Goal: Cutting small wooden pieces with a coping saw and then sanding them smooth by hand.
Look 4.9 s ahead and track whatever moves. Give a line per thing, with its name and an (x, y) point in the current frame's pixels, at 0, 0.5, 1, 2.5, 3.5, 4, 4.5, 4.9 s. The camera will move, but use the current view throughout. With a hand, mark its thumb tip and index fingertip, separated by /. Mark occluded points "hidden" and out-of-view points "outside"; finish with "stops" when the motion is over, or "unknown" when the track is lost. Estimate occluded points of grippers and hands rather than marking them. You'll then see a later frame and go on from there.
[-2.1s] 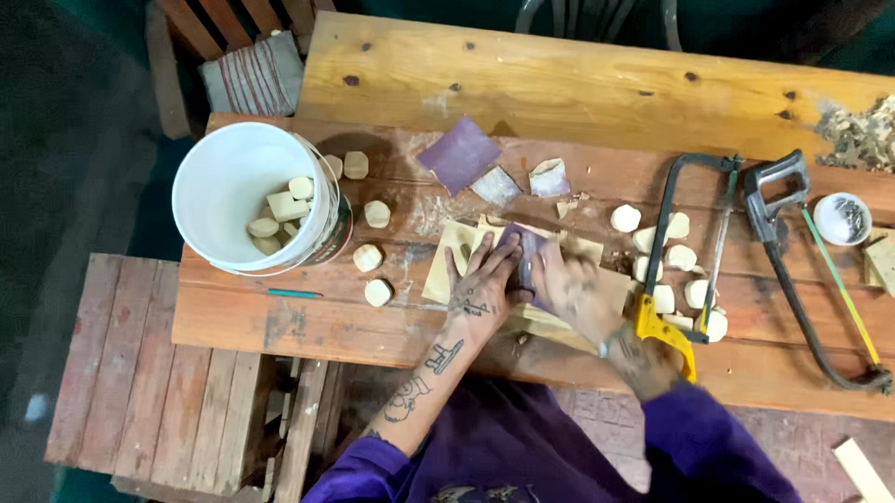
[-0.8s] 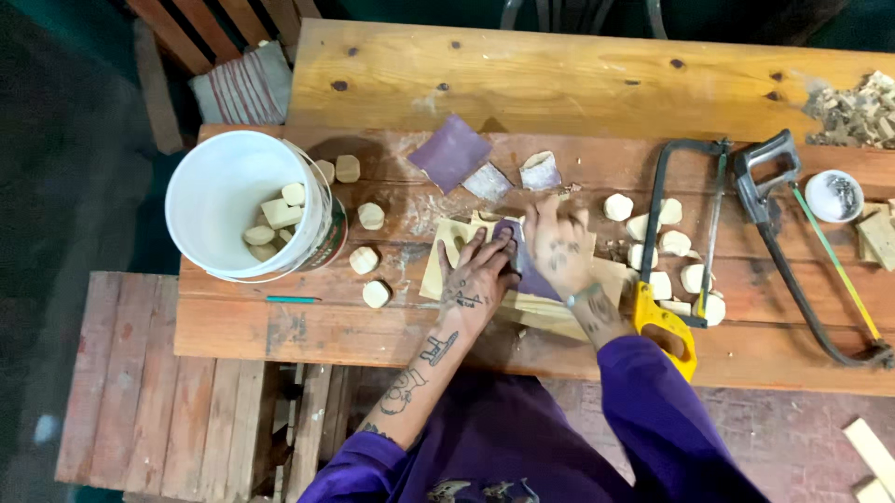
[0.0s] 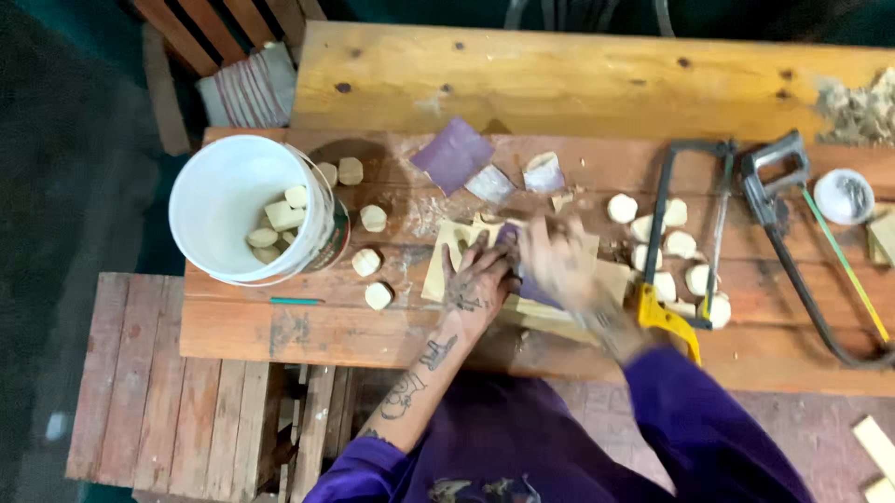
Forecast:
large purple sandpaper sheet with a torn corner: (523, 268) (524, 265) (526, 276) (527, 269) (525, 259) (521, 260) (532, 224) (622, 218)
small rounded pale wooden block: hidden hidden hidden hidden hidden (579, 294) (601, 306) (623, 288)
left hand: (520, 285)/(516, 255) (517, 287)/(513, 254) (516, 288)/(514, 252) (515, 290)/(515, 257) (514, 281)/(514, 250) (504, 272)/(485, 230) (492, 244)/(481, 198) (552, 241)/(529, 159)
right hand: (518, 236)/(530, 233) (523, 251)/(533, 239) (520, 220)/(531, 229) (526, 265)/(538, 261) (525, 257)/(539, 254) (583, 281)/(591, 283) (619, 286)/(610, 295) (654, 293)/(648, 295)

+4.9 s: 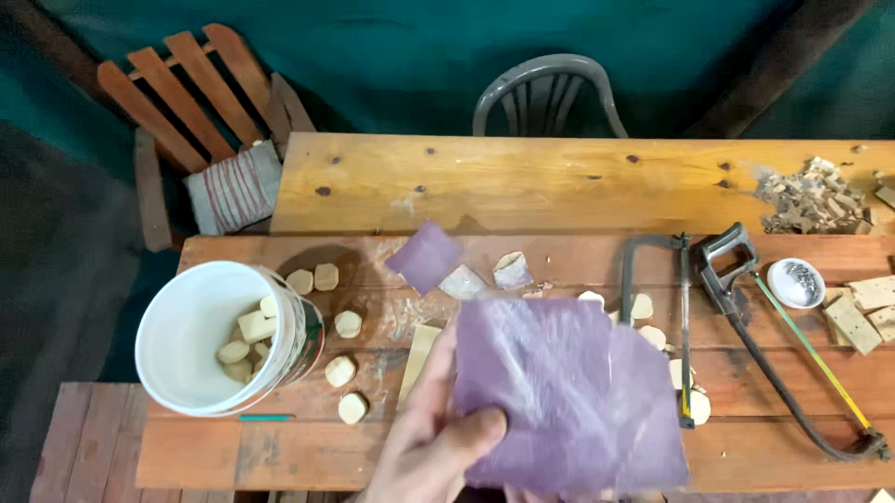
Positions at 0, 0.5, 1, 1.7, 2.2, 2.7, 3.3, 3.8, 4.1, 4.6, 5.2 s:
large purple sandpaper sheet with a torn corner: (566, 394) (497, 354) (504, 427) (504, 427) (504, 427) (504, 427) (504, 427) (504, 427) (494, 386) (486, 376) (487, 372)
small rounded pale wooden block: (601, 391) (628, 367) (555, 361) (557, 386) (563, 388) (560, 395) (555, 392) (564, 406) (526, 364) (506, 351) (506, 366)
left hand: (502, 416)/(483, 307) (487, 365)/(474, 303) (520, 401)/(525, 346) (536, 420)/(524, 414) (538, 411)/(546, 378) (533, 413)/(536, 385) (550, 422)/(544, 370) (552, 428)/(544, 404) (501, 392)/(490, 366) (500, 393)/(479, 358) (501, 391)/(482, 353)
right hand: (634, 389)/(630, 391) (636, 365)/(637, 366) (561, 386)/(568, 338) (556, 406)/(573, 356) (555, 413)/(582, 361) (553, 392)/(569, 380) (580, 416)/(582, 367) (587, 404)/(557, 379) (529, 356)/(530, 344) (497, 352)/(506, 345) (495, 355)/(504, 346)

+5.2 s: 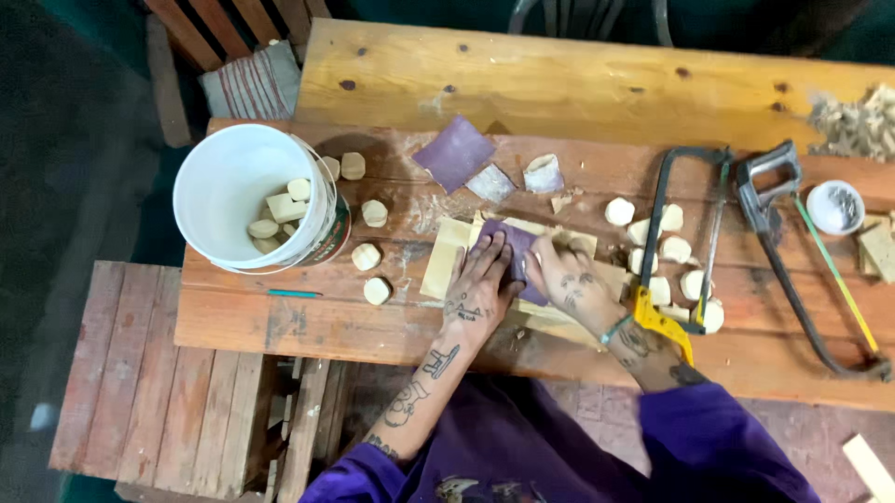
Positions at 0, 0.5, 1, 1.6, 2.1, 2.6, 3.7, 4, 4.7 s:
left hand: (524, 283)/(509, 247) (525, 286)/(511, 246) (524, 284)/(509, 246) (524, 284)/(508, 245) (525, 282)/(508, 246) (517, 283)/(505, 244) (511, 269)/(507, 244) stops
right hand: (520, 251)/(530, 243) (503, 220)/(517, 217) (517, 253)/(524, 236) (513, 248)/(521, 235) (505, 230)/(516, 219) (508, 249)/(521, 244) (509, 243)/(523, 242) (514, 254)/(522, 241) (511, 241)/(522, 242)

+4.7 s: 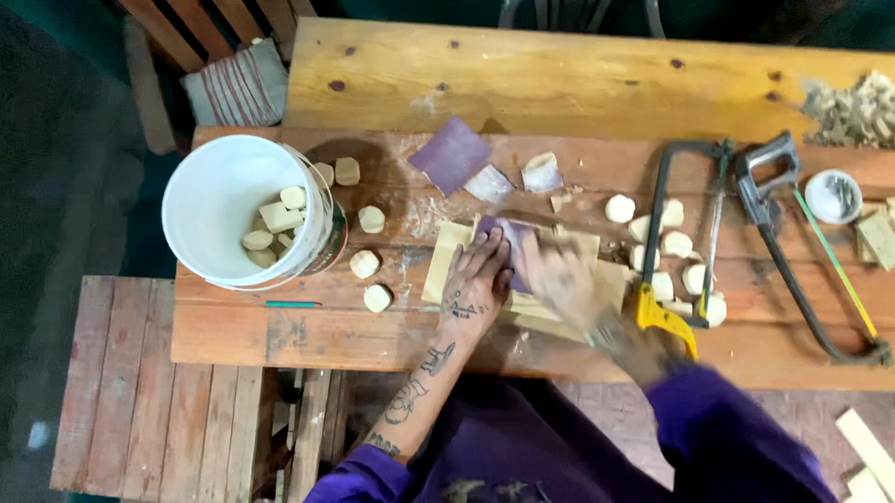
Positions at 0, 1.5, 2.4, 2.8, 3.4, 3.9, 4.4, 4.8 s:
small rounded pale wooden block: hidden (588, 282) (584, 268) (577, 269) (555, 256) hidden hidden hidden
left hand: (512, 273)/(507, 244) (580, 298)/(588, 274) (580, 288)/(576, 237) (567, 267)/(573, 255) (524, 286)/(503, 250) (519, 276)/(511, 266) stops
right hand: (512, 246)/(523, 246) (610, 293)/(606, 270) (575, 287)/(587, 276) (588, 272)/(579, 253) (540, 258)/(552, 245) (521, 258)/(525, 240) (530, 258)/(531, 238) (514, 239)/(509, 219)

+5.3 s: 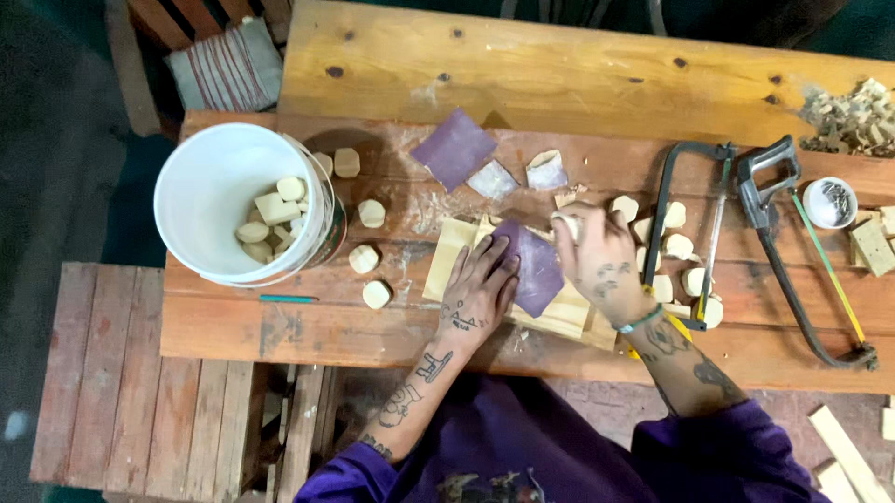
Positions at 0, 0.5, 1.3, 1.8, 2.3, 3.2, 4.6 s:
large purple sandpaper sheet with a torn corner: (527, 267) (524, 269) (523, 276) (520, 263) (519, 258) (520, 267) (506, 272)
small rounded pale wooden block: (566, 225) hidden hidden hidden hidden hidden (625, 284)
left hand: (519, 280)/(518, 264) (523, 280)/(518, 268) (516, 280)/(516, 269) (515, 277)/(517, 262) (514, 276)/(515, 265) (514, 274)/(513, 262) (487, 266)/(460, 238)
right hand: (549, 233)/(559, 223) (526, 265)/(535, 257) (514, 241)/(525, 233) (523, 247)/(535, 244) (528, 269)/(531, 249) (513, 226)/(520, 218) (641, 273)/(624, 265)

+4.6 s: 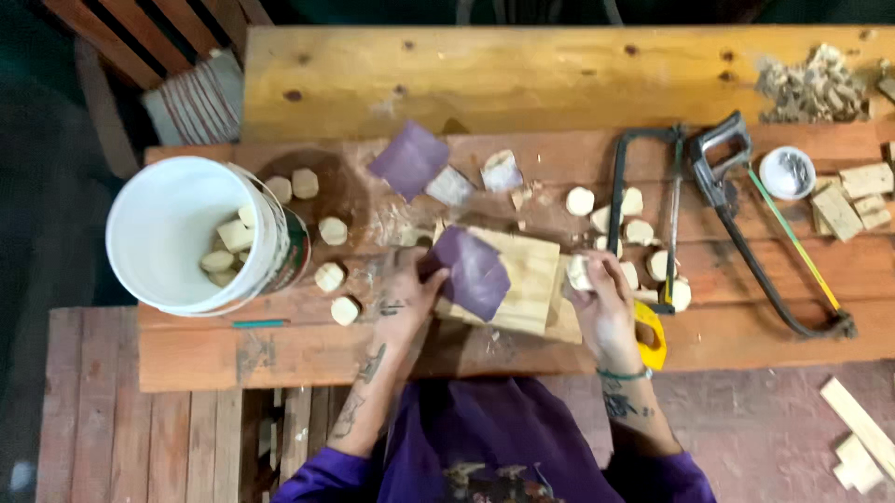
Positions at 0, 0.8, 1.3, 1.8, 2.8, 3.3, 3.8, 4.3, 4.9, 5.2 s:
large purple sandpaper sheet with a torn corner: (470, 272) (597, 294) (501, 231) (484, 256) (498, 273) stops
small rounded pale wooden block: (580, 272) hidden hidden (595, 251) (569, 256) (568, 263) (593, 239) (608, 246) (541, 236) (518, 235)
left hand: (450, 268)/(422, 244) (524, 310)/(502, 219) (467, 245)/(454, 201) (465, 261)/(442, 224) (543, 277)/(543, 260) (573, 274)/(570, 231) (574, 259)/(574, 241) (594, 260)/(599, 221) (548, 266)/(525, 211) (513, 257)/(508, 207)
right hand: (594, 260)/(577, 253) (651, 252)/(637, 243) (512, 305)/(526, 284) (595, 263)/(602, 238) (557, 282)/(582, 236) (568, 261)/(573, 242) (629, 262)/(619, 226) (623, 260)/(620, 221) (565, 257)/(567, 210) (535, 254)/(544, 207)

